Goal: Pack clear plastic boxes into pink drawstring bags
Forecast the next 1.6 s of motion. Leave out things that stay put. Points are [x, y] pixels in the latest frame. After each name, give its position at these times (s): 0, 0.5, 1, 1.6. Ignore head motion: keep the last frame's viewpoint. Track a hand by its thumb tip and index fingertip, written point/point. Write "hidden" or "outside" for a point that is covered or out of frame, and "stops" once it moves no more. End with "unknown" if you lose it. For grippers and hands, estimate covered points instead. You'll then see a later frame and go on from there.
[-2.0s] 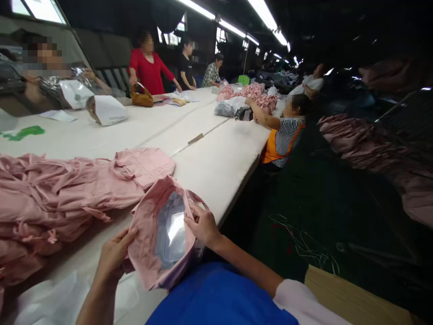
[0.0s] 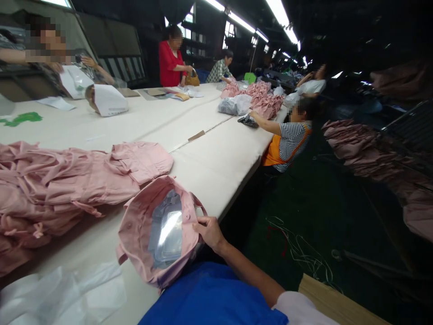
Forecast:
pink drawstring bag: [160, 233] [160, 229] [161, 234] [178, 233]
right hand: [194, 225]/[197, 232] [192, 223]/[190, 229] [185, 223]/[192, 229] [182, 225]/[188, 236]

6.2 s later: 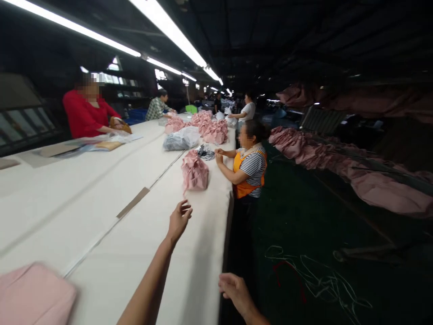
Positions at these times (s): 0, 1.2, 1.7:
pink drawstring bag: [35, 296] outside hidden

